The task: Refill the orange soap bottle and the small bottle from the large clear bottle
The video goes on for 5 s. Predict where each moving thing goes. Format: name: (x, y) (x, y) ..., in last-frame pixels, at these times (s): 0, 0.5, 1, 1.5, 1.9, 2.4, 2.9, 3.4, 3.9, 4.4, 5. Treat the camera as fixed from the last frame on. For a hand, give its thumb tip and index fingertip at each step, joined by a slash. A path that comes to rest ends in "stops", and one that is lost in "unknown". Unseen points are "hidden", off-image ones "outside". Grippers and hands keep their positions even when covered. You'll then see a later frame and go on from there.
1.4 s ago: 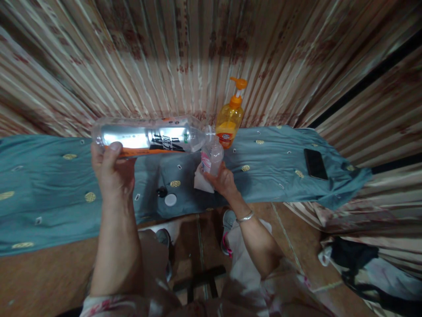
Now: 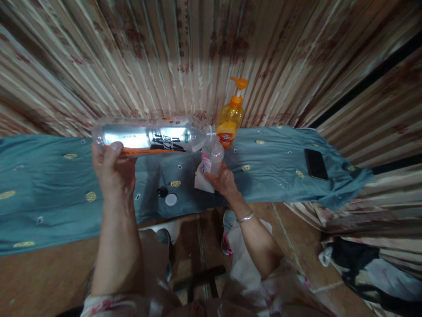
left hand: (126, 144)/(85, 110) (128, 144)/(88, 110) (129, 143)/(88, 111) (128, 143)/(90, 111) (129, 143)/(100, 117) (128, 143)/(101, 120) (127, 143)/(108, 129) (127, 142)/(112, 132) (129, 143)/(107, 123) (129, 142)/(102, 118) (131, 143)/(109, 124)

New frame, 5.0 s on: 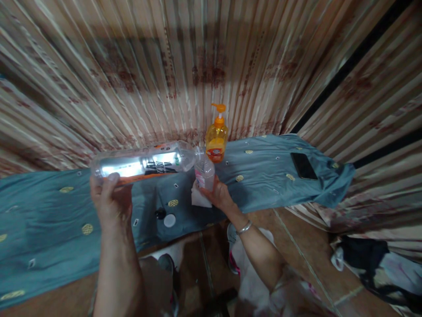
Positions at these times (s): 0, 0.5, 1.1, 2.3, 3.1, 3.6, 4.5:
left hand: (128, 173)/(108, 158) (127, 172)/(101, 154) (126, 172)/(102, 155) (128, 173)/(104, 154) (128, 172)/(105, 153) (127, 172)/(104, 154) (128, 172)/(100, 150)

